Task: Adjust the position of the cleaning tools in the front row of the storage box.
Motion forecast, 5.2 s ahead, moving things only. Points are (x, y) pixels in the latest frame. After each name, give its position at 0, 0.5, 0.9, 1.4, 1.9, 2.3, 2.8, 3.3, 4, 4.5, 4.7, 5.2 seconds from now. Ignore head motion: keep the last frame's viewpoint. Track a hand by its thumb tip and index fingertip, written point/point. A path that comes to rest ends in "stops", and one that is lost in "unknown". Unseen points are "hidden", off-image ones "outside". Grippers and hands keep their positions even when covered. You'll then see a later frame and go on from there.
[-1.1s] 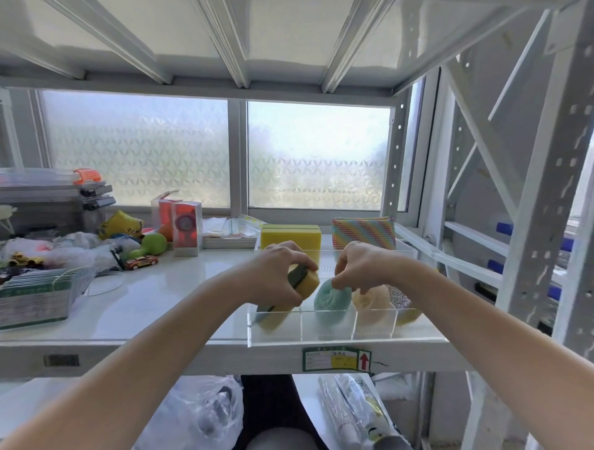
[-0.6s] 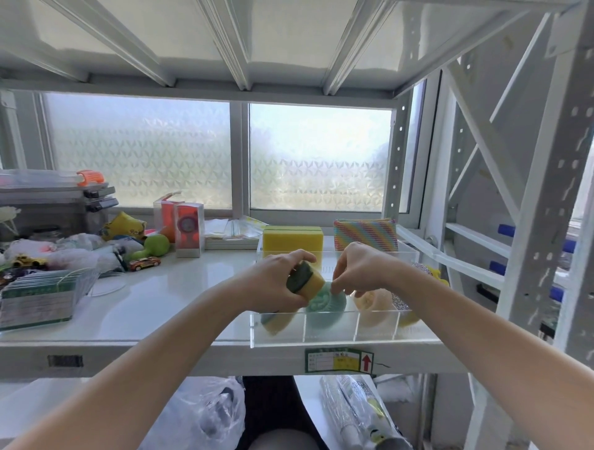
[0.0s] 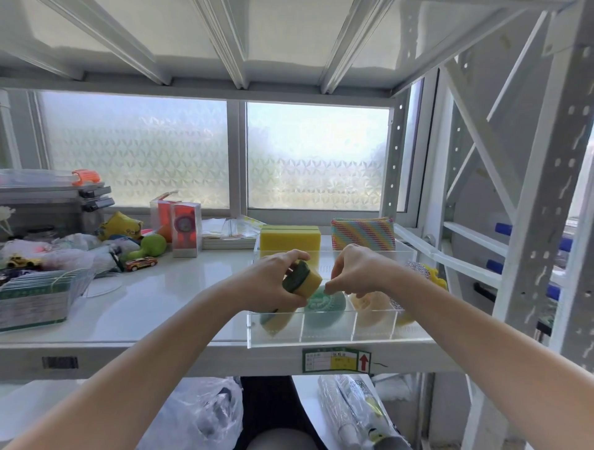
silver and yellow scouring sponge: (411, 289) (411, 289) (411, 289) (411, 289) (411, 289) (411, 289) (432, 289) (414, 289) (406, 294) stops
left hand: (310, 302)/(314, 255) (310, 302)/(313, 255) (311, 301)/(314, 255) (311, 302)/(313, 255) (317, 300)/(315, 251) (380, 292)/(374, 242) (401, 296)/(386, 273) (404, 285)/(387, 258) (274, 247)/(269, 223) (281, 240)/(273, 209) (309, 223)/(302, 191) (350, 232)/(350, 221)
right hand: (322, 288)/(333, 286) (309, 298)/(324, 282) (313, 297)/(323, 287) (316, 292)/(324, 280) (318, 278)/(329, 274) (395, 260)/(400, 245) (411, 269)/(417, 257) (404, 260)/(411, 249) (306, 244)/(307, 214) (315, 230)/(316, 204) (358, 223)/(361, 202) (383, 233)/(378, 225)

